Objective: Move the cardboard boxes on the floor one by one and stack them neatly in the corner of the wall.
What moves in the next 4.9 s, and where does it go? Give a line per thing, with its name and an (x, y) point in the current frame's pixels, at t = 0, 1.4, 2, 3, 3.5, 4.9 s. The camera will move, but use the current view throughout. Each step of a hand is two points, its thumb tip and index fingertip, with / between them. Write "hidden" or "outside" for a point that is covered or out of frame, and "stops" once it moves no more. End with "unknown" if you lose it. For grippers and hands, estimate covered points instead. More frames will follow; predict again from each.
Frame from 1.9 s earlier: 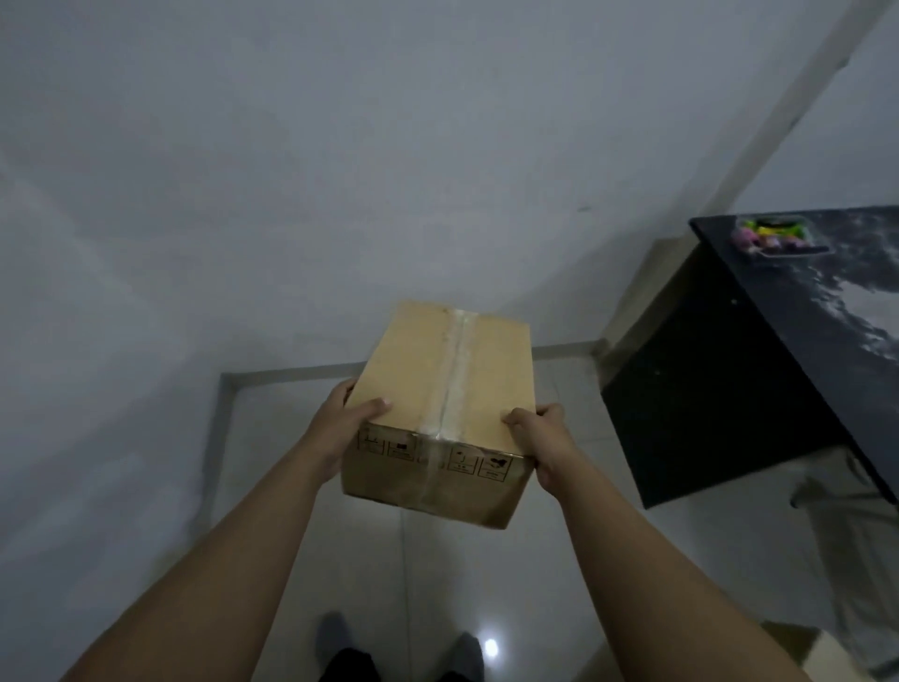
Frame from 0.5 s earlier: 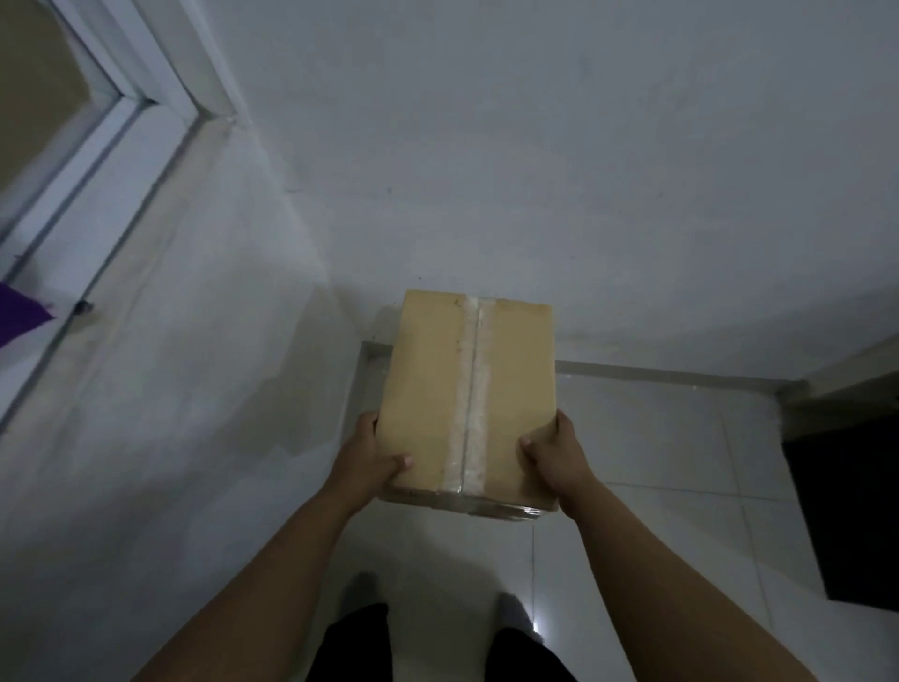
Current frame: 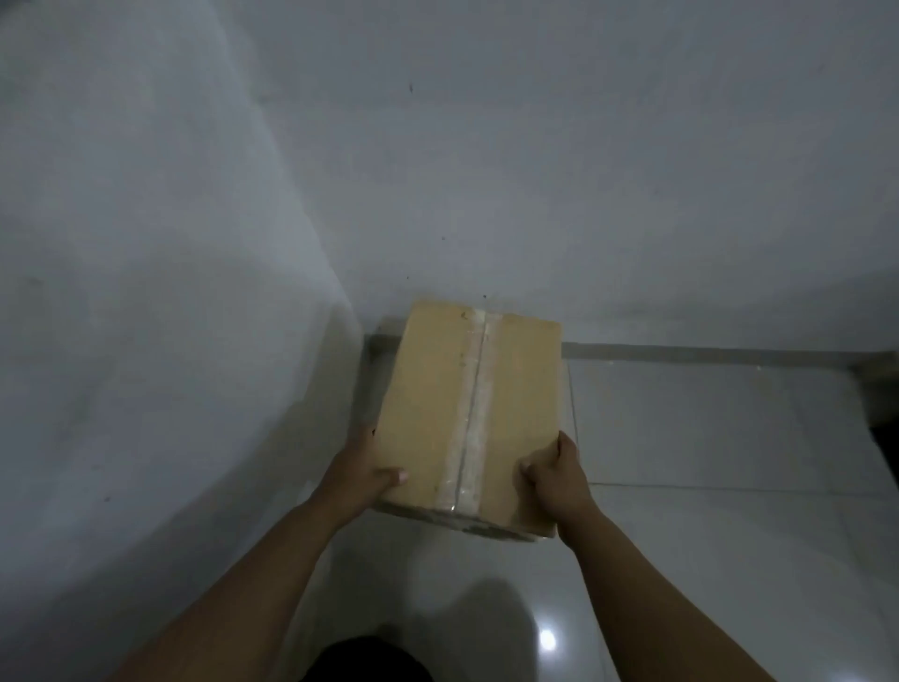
tan cardboard box with pale tape strip: (471, 415) (459, 426) (447, 415) (439, 396) (418, 381) (500, 414)
left hand: (406, 475)/(384, 426) (419, 464)/(382, 476) (426, 450)/(406, 451) (413, 446)/(402, 390) (377, 424)/(379, 381) (506, 367)/(503, 300)
right hand: (526, 462)/(552, 433) (495, 403)/(509, 373) (488, 378)/(500, 357) (469, 434)/(500, 401) (439, 424)/(475, 397) (606, 358)/(610, 291)

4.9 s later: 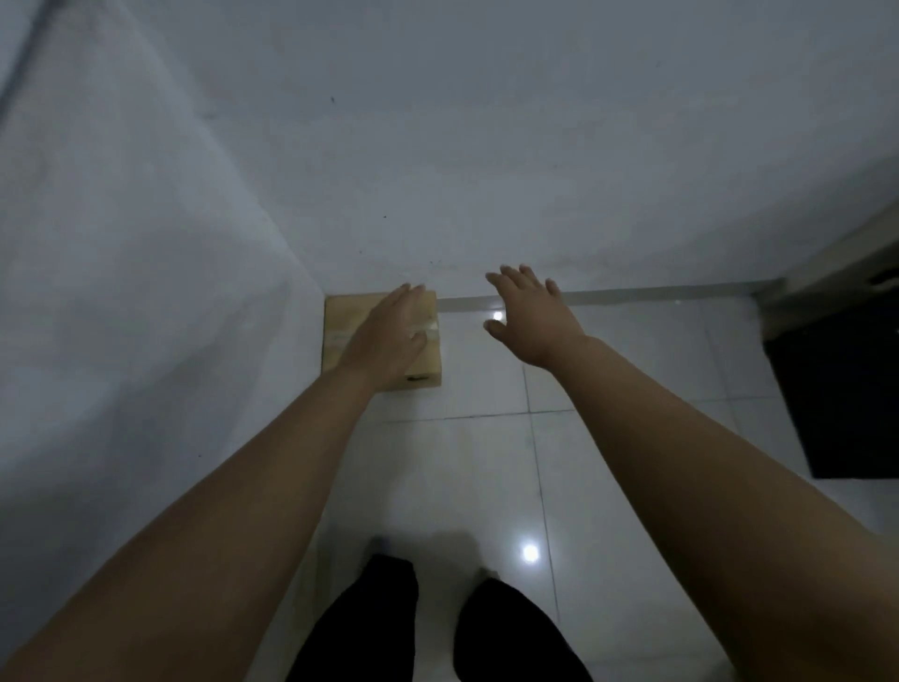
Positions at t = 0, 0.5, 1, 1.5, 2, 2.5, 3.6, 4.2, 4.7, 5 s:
left hand: (420, 330)/(416, 281) (489, 282)/(474, 205) (584, 204)/(576, 113) (804, 45)/outside outside outside outside outside outside outside
right hand: (487, 317)/(492, 268) (583, 290)/(596, 214) (733, 231)/(764, 150) (880, 68)/outside outside outside outside outside outside outside

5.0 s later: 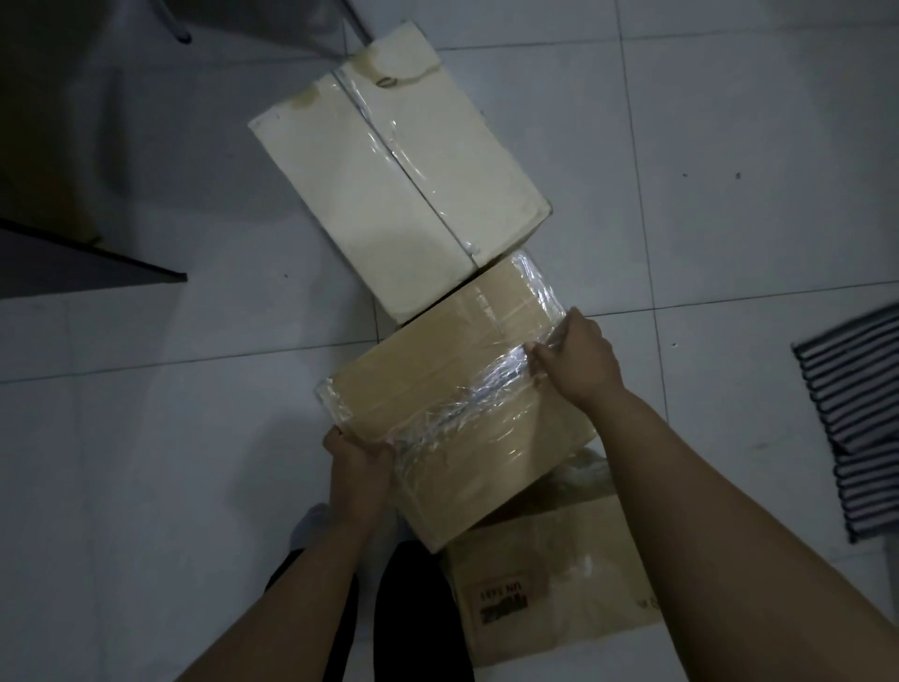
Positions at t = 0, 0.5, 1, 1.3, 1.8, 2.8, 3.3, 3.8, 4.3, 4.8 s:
tan cardboard box with shiny clear tape: (457, 398) (406, 433) (67, 567) outside hidden hidden hidden hidden hidden outside
left hand: (386, 445)/(344, 427) (280, 505)/(220, 490) outside unknown
right hand: (525, 343)/(564, 325) (495, 415)/(552, 332) outside/(122, 613) unknown

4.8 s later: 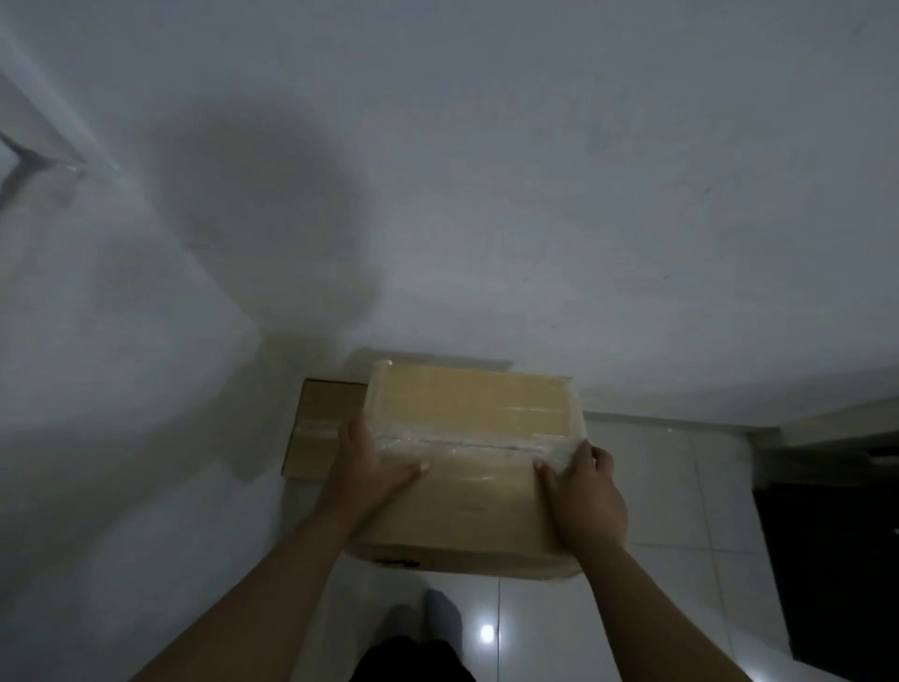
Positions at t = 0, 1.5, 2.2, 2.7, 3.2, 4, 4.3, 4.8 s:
tan cardboard box with shiny clear tape: (471, 464) (475, 444) (469, 430) stops
left hand: (430, 463)/(374, 402) (445, 462)/(423, 421) (439, 461)/(429, 418) (420, 424)/(412, 358) (405, 367)/(386, 271) outside outside unknown
right hand: (541, 458)/(581, 444) (505, 448)/(528, 434) (522, 446)/(539, 425) (550, 399)/(573, 357) (580, 337)/(613, 263) outside outside unknown

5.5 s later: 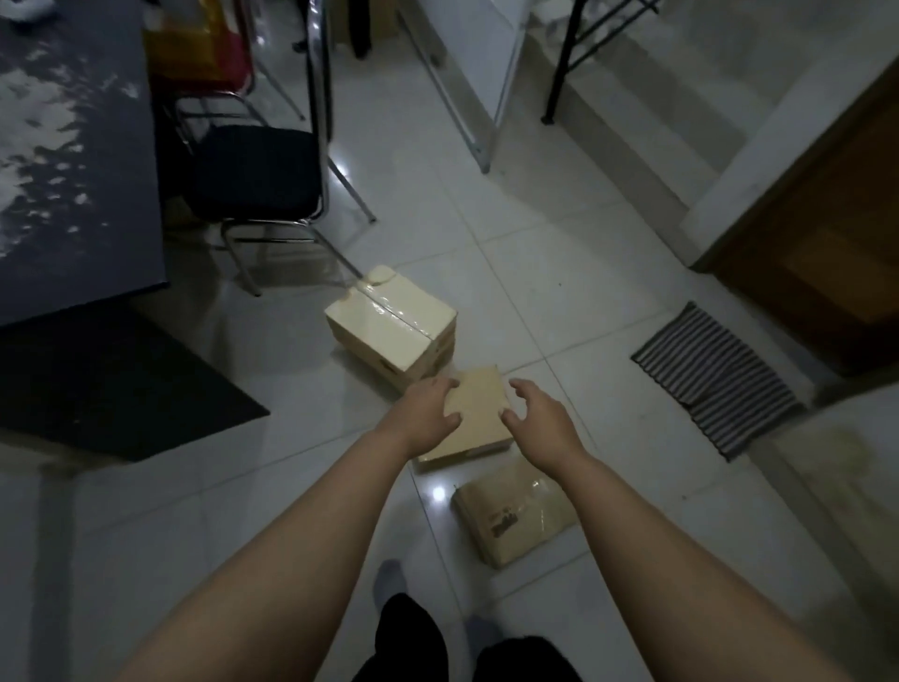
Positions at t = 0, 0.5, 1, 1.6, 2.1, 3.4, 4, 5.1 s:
worn brown cardboard box with UN 3481 label: (515, 509) (515, 509) (515, 509) (526, 495) (534, 493) outside outside outside
left hand: (461, 414)/(454, 379) (510, 450)/(498, 429) (515, 468)/(510, 454) (466, 485)/(458, 502) (463, 473)/(465, 487) outside outside unknown
right hand: (501, 409)/(511, 378) (552, 448)/(558, 428) (563, 446)/(565, 430) (556, 454)/(570, 447) (568, 449)/(580, 448) (273, 573)/(281, 487) outside unknown

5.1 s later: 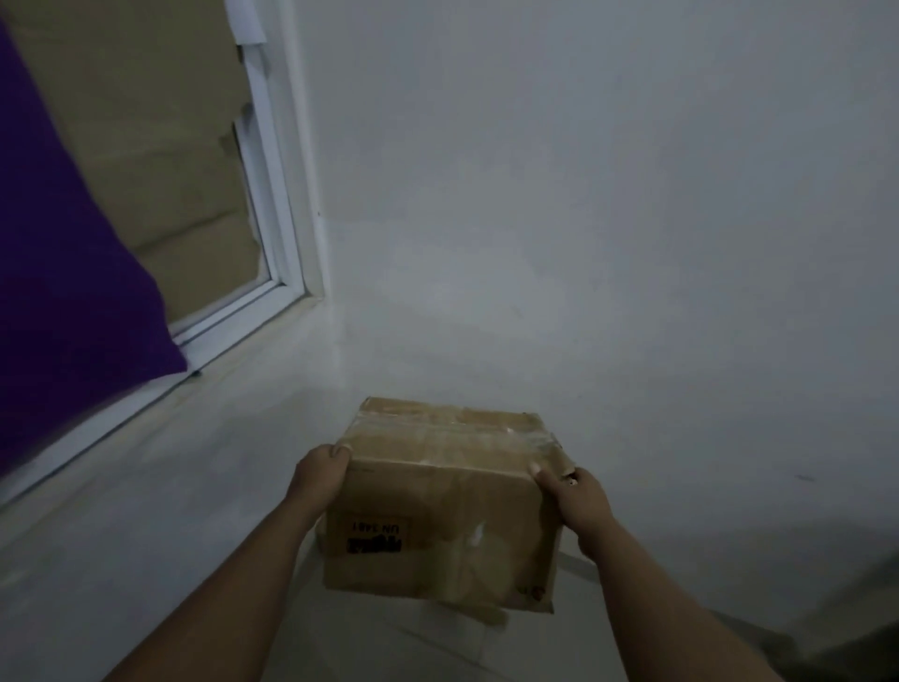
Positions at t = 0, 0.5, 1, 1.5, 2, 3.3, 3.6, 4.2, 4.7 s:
worn brown cardboard box with UN 3481 label: (444, 503) (393, 446) (395, 437) (415, 432) (405, 448) (384, 483) (379, 477) (379, 476) (369, 442)
left hand: (344, 445)/(347, 471) (315, 410)/(311, 429) (317, 414)/(322, 422) (338, 424)/(339, 430) (332, 457)/(335, 453) (332, 497)/(322, 483) (339, 505)/(325, 486) (331, 499)/(326, 485) (352, 439)/(354, 429)
right hand: (530, 467)/(545, 475) (469, 438)/(483, 439) (456, 456)/(476, 457) (462, 467)/(483, 465) (447, 499)/(464, 490) (407, 528)/(423, 522) (403, 522)/(416, 517) (403, 524)/(420, 521) (414, 465)/(429, 450)

